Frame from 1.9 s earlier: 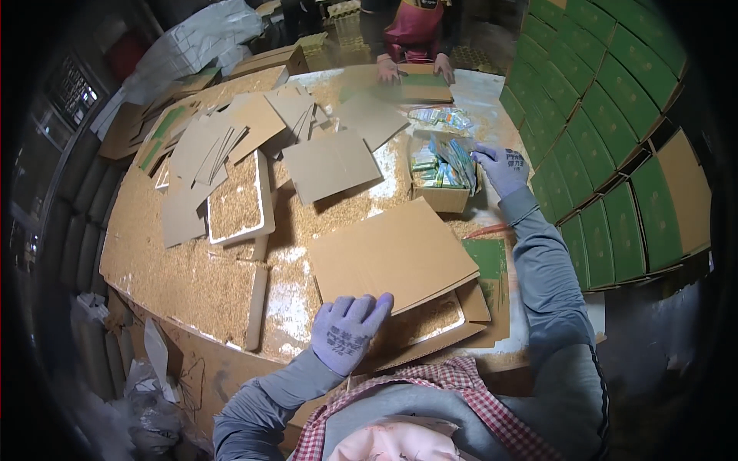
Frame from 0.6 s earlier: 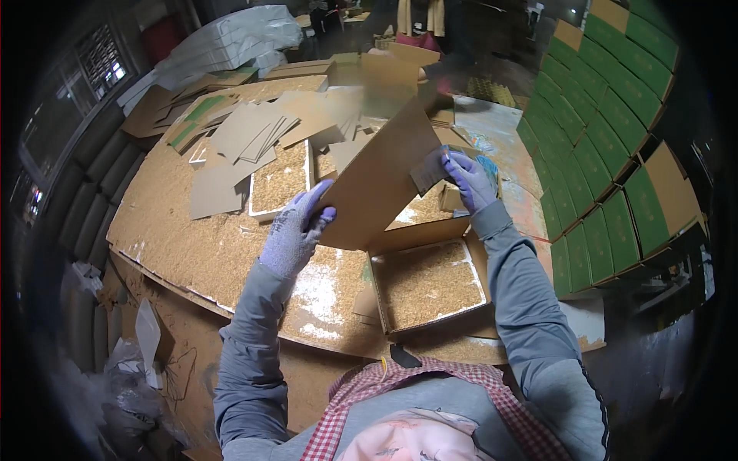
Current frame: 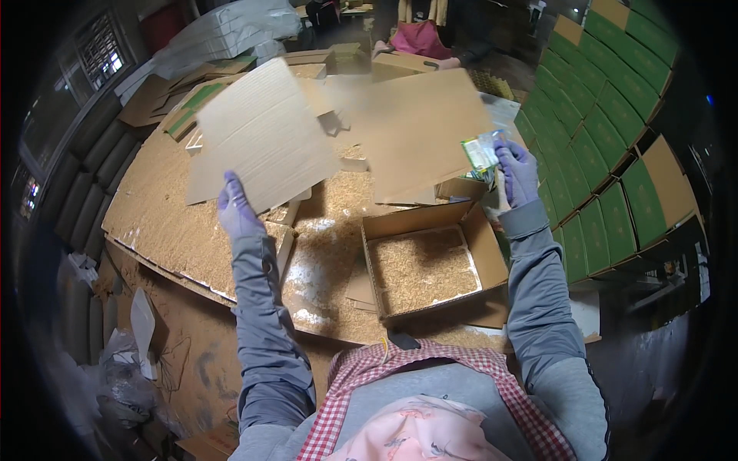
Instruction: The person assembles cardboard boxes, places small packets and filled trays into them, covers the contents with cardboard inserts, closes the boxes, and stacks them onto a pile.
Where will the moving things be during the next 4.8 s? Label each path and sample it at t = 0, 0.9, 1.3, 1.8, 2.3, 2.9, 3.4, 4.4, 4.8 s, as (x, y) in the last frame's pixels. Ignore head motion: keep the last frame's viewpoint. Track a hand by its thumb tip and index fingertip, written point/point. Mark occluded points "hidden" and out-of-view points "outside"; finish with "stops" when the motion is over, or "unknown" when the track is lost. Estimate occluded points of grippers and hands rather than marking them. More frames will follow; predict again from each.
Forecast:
green and brown cardboard box: (429, 263) (445, 262) (635, 206) (707, 186) (675, 178) stops
green and brown cardboard box: (509, 258) (509, 258) (509, 258) (509, 258) (509, 258) (373, 267) (409, 221) (375, 242) (364, 260)
brown cardboard sheet: (422, 129) (437, 273) (437, 273) hidden hidden hidden hidden hidden hidden
grey-brown cardboard sheet: (265, 136) (411, 176) stops
brown cardboard sheet: (404, 184) (494, 205) stops
small colorful packet: (482, 152) (450, 266) (450, 266) hidden hidden hidden hidden hidden hidden
left hand: (235, 175)/(243, 174) (388, 286)/(390, 270) (520, 203)/(539, 216) (689, 166)/(679, 178) (547, 243)/(547, 210) (320, 300)/(299, 277) (446, 302)/(456, 268) (305, 227)/(298, 211) (309, 256)/(291, 233)
right hand: (494, 149)/(489, 145) (499, 293)/(503, 280) (664, 280)/(666, 253) (703, 226)/(703, 217) (634, 294)/(635, 284) (419, 309)/(441, 274) (417, 186)/(425, 169) (442, 266)/(436, 254) (368, 161)/(384, 153)

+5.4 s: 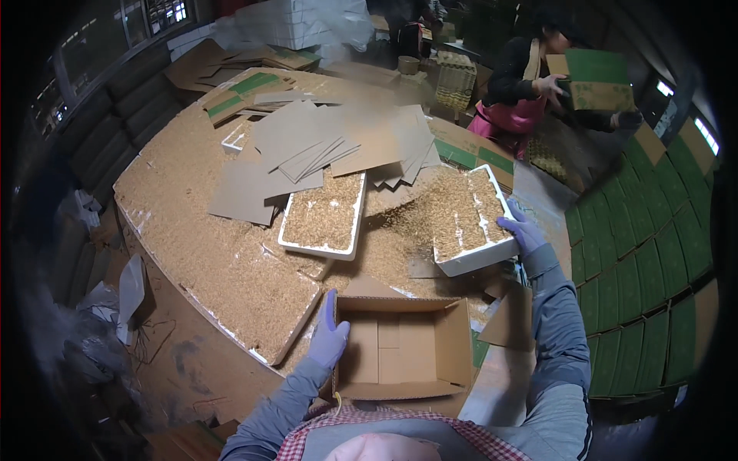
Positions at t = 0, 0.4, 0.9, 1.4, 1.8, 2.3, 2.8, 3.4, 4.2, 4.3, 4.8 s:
green and brown cardboard box: (401, 348) (381, 363) (400, 345) (411, 357) (411, 357) (411, 357) (411, 357) (438, 346) hidden hidden hidden
brown cardboard sheet: (509, 317) (509, 317) (509, 317) (518, 320) (523, 315) (408, 321) (391, 343) (413, 342) hidden hidden hidden
white foam tray filled with husks: (470, 219) (440, 348) (407, 369) (462, 382) (462, 382) (462, 382) hidden hidden hidden hidden hidden
small colorful packet: hidden hidden hidden hidden hidden (491, 303) (418, 347) (434, 336) hidden hidden hidden
left hand: (344, 326)/(329, 292) (362, 290)/(362, 282) (350, 303)/(341, 280) (460, 335)/(476, 302) (502, 336)/(527, 294) (375, 356)/(393, 350) (379, 382)/(387, 372) (354, 327)/(369, 324) unknown
right hand: (496, 219)/(499, 201) (520, 320)/(497, 278) (432, 331)/(423, 316) (535, 317)/(545, 285) (545, 316)/(544, 289) (495, 309)/(512, 306) (437, 357)/(438, 345) (491, 379)/(483, 365) unknown

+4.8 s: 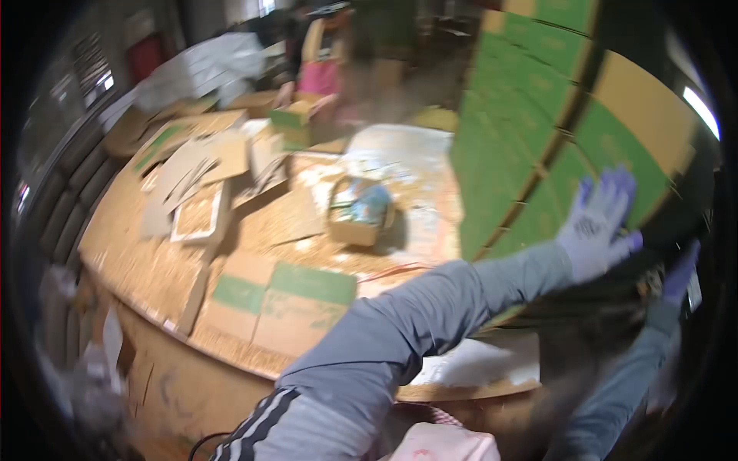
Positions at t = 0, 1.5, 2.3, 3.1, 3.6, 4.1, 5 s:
green and brown cardboard box: (640, 144) (596, 145) stops
green and brown cardboard box: (280, 302) (273, 266) (275, 299) (272, 308) (237, 259) (235, 291) (200, 287)
white foam tray filled with husks: (199, 212) (199, 212) (199, 212) (193, 218) (226, 300) (233, 308) (237, 305)
brown cardboard sheet: (227, 156) (227, 156) (227, 156) (227, 156) (227, 156) (227, 156) (301, 179)
brown cardboard sheet: hidden hidden hidden hidden (228, 209) (228, 209) (264, 191)
left hand: (632, 244)/(624, 179) (239, 280)/(242, 271) (180, 260)/(197, 246) (225, 295)/(219, 276) (209, 273)/(217, 270) (216, 283)/(220, 277) (230, 195)/(228, 177)
right hand: (681, 242)/(684, 230) (258, 296)/(293, 271) (318, 325)/(326, 304) (232, 237)/(212, 215) (234, 272)/(249, 263) (229, 284)/(230, 267) (276, 157)/(291, 156)

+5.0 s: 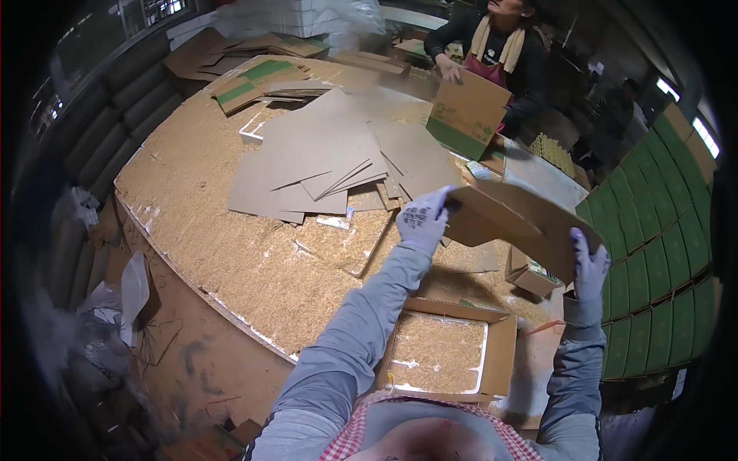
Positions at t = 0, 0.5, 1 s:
brown cardboard sheet: (533, 228) (443, 354) (438, 367)
brown cardboard sheet: (484, 221) (454, 246) (454, 246)
small colorful packet: (334, 220) (340, 219) (449, 333)
left hand: (441, 210)/(444, 187) (349, 232)/(338, 217) (429, 346)/(444, 330)
right hand: (580, 232)/(577, 227) (482, 377)/(469, 373) (437, 371)/(444, 338)

